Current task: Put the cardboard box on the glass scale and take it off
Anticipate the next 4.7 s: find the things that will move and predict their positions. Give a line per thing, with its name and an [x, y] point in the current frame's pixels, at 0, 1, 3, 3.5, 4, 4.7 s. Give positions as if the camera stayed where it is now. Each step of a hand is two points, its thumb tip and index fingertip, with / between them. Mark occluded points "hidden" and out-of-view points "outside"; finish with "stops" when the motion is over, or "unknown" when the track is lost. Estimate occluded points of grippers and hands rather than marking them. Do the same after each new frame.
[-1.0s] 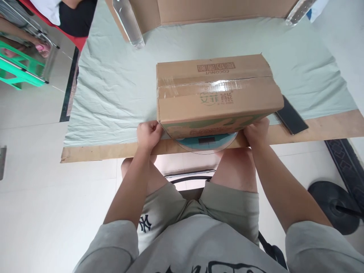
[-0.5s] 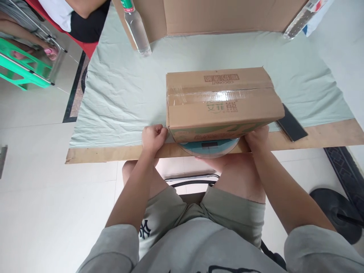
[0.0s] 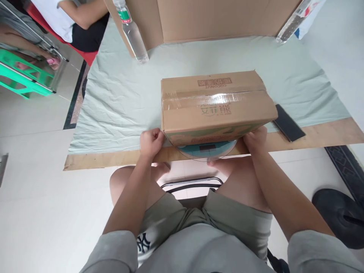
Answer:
brown cardboard coconut box: [216, 106] [206, 48] [203, 60] [203, 60] [202, 59] [212, 41]
left hand: [160, 134]/[157, 141] [183, 82]/[179, 69] [163, 125]/[154, 127] [164, 124]/[154, 127] [174, 79]/[170, 67] [175, 76]/[172, 68]
right hand: [243, 128]/[246, 133] [226, 75]/[228, 67] [246, 114]/[251, 122] [240, 112]/[246, 120] [225, 86]/[229, 72] [236, 90]/[241, 63]

